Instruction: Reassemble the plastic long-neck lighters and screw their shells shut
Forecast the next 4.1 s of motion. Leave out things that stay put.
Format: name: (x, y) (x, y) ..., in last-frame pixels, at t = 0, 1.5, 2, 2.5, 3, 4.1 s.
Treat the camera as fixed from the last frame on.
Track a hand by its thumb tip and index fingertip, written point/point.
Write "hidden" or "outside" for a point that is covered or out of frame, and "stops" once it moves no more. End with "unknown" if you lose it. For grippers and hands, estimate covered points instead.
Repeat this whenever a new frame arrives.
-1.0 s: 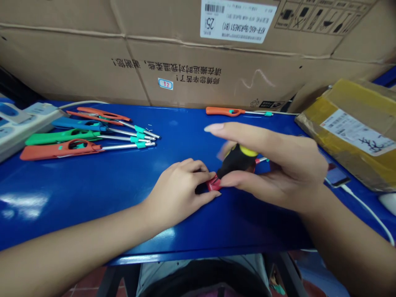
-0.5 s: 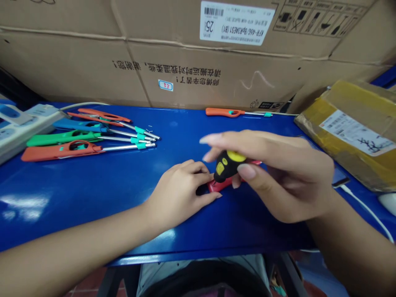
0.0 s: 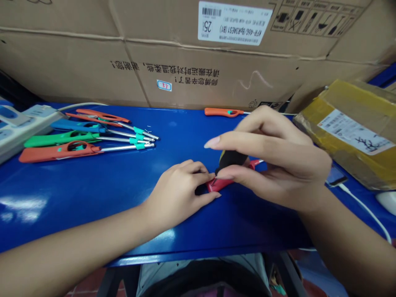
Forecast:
black and yellow screwdriver: (230, 161) (224, 156) (233, 157) (234, 164) (237, 158) (229, 147)
red long-neck lighter: (222, 182) (231, 176) (226, 180) (217, 185) (222, 183) (228, 176)
right hand: (225, 168)/(210, 145) (236, 166)/(219, 142) (231, 171)/(234, 142) (225, 180)/(228, 156) (233, 172)/(230, 147) (233, 156)/(223, 129)

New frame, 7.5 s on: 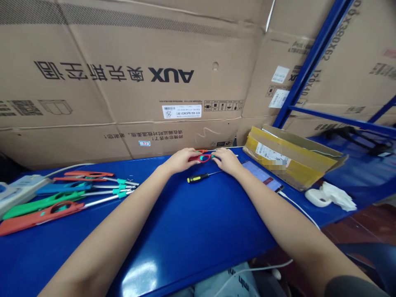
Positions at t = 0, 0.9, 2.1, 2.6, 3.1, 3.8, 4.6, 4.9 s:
black and yellow screwdriver: (200, 177) (200, 177) (200, 177) (200, 177) (200, 177) (198, 177) (152, 165) (162, 161)
orange long-neck lighter: (203, 151) hidden (195, 155) (203, 151) (206, 153) (203, 151) (197, 152) (197, 152)
metal lighter neck with wires: (107, 199) (107, 199) (107, 199) (107, 199) (107, 199) (107, 199) (107, 199) (96, 206)

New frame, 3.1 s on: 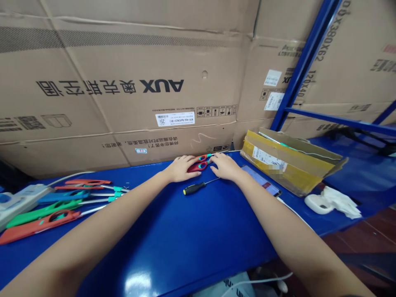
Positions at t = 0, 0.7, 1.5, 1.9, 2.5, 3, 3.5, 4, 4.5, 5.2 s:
black and yellow screwdriver: (197, 187) (193, 183) (149, 172) (158, 168) stops
orange long-neck lighter: (202, 158) (198, 157) (193, 158) stops
orange lighter shell cover half: (41, 224) (41, 224) (41, 224) (41, 224) (147, 222) (153, 209) (167, 199) stops
orange lighter shell base half: hidden hidden hidden hidden (160, 226) (171, 219) (167, 218) (170, 223) (177, 223) (177, 221)
metal lighter neck with wires: (93, 210) (93, 210) (93, 210) (89, 215) (205, 213) (207, 214) (207, 214) (207, 214) (207, 214) hidden
green lighter trigger: hidden hidden hidden hidden hidden (181, 215) (179, 216) (182, 218) (188, 202) (183, 195)
small black piezo igniter: hidden hidden hidden hidden hidden hidden hidden hidden (178, 221) (180, 203)
left hand: (197, 170)/(199, 161) (183, 167)/(187, 161) (103, 191)/(105, 193) (114, 187)/(116, 189) (152, 225)/(158, 208) (158, 207)/(157, 216) (168, 224)/(170, 218) (169, 227)/(171, 223) (168, 232)/(167, 230) (171, 223)/(169, 223)
right hand: (208, 168)/(208, 164) (198, 184)/(197, 181) (141, 180)/(142, 174) (117, 211)/(119, 206) (226, 211)/(222, 208) (180, 195)/(187, 194) (186, 219)/(192, 217) (188, 229)/(195, 223) (196, 208)/(200, 204) (188, 207)/(186, 204)

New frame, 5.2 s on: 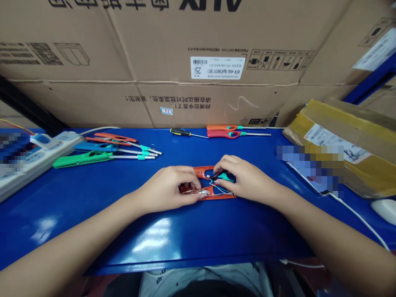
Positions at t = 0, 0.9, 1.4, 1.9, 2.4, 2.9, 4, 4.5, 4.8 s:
orange lighter shell cover half: (203, 172) (203, 172) (203, 172) (203, 172) (203, 172) (203, 163) (203, 161) (198, 160) (198, 160)
metal lighter neck with wires: hidden (238, 193) (235, 189) (235, 184) (234, 175) stops
clear lighter fuel tank: (194, 191) (202, 182) (202, 182) (200, 186) (195, 181) (194, 182) (194, 182) (192, 180) (190, 182)
left hand: (202, 195)/(200, 194) (203, 204)/(201, 195) (202, 202)/(203, 195) (202, 211)/(201, 195) (196, 184)/(194, 179) (190, 167)/(193, 164) (190, 176)/(191, 174) (187, 178)/(188, 179) (189, 188)/(191, 178)
right hand: (218, 181)/(216, 177) (241, 197)/(248, 196) (242, 188)/(246, 191) (242, 186)/(241, 183) (240, 169)/(238, 171) (227, 166)/(226, 167) (227, 161)/(226, 158) (213, 167)/(213, 166) (211, 168)/(213, 167)

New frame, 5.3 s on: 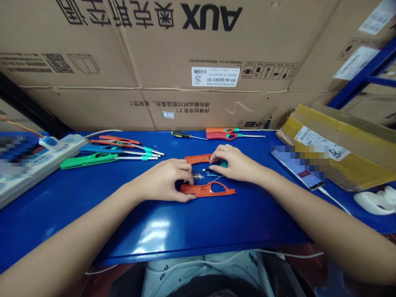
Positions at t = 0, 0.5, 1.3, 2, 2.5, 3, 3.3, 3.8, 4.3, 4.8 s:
green lighter trigger: (223, 165) (225, 162) (233, 156) (238, 159) (234, 168) (231, 170) (233, 176) (233, 176) (229, 176) (227, 174)
small black piezo igniter: (208, 170) (208, 170) (209, 169) (226, 171) (223, 172) (221, 179) (228, 187) (224, 180) (222, 179) (219, 176)
left hand: (193, 196)/(190, 188) (197, 172)/(193, 175) (204, 168)/(206, 169) (218, 175)/(225, 171) (210, 177)/(221, 173) (213, 182)/(220, 178) (216, 193)/(226, 187) (216, 185)/(225, 180) (217, 183)/(225, 182) (218, 178)/(221, 176)
right hand: (213, 166)/(213, 165) (221, 166)/(227, 165) (222, 164)/(225, 156) (226, 163)/(225, 158) (228, 176)/(227, 175) (231, 178)/(228, 178) (230, 184)/(228, 183) (233, 188)/(229, 182) (227, 188)/(223, 182) (223, 182)/(220, 178)

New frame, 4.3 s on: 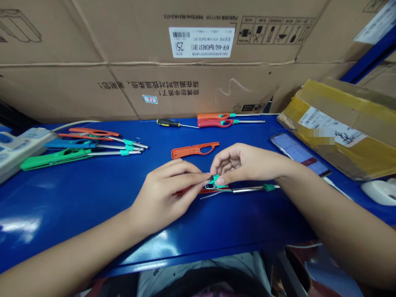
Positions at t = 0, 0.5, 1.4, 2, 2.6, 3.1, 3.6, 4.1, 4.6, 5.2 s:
orange lighter shell base half: (208, 189) (208, 189) (208, 189) (208, 189) (208, 189) (194, 187) (192, 188) (193, 189) (200, 192) (202, 191)
green lighter trigger: (215, 180) (214, 175) (212, 178) (213, 177) (213, 185) (211, 185) (208, 185) (210, 186) stops
small black piezo igniter: (210, 177) (207, 174) (206, 173) (206, 174) (206, 178) (200, 181) (198, 181) (200, 184) hidden hidden
left hand: (204, 183)/(215, 181) (207, 176)/(210, 173) (204, 175)/(206, 171) (202, 177)/(205, 173) (205, 181)/(207, 178) (202, 191)/(206, 179) (193, 196)/(200, 180) (199, 196)/(205, 184) (204, 197)/(210, 188) (205, 194)/(213, 185)
right hand: (217, 188)/(213, 180) (213, 181)/(210, 174) (209, 186)/(211, 178) (212, 184)/(213, 178) (210, 188)/(210, 184) (207, 186)/(207, 183) (204, 182)/(204, 185) (207, 183)/(207, 182) (209, 182)/(214, 179) (221, 188)/(225, 189)

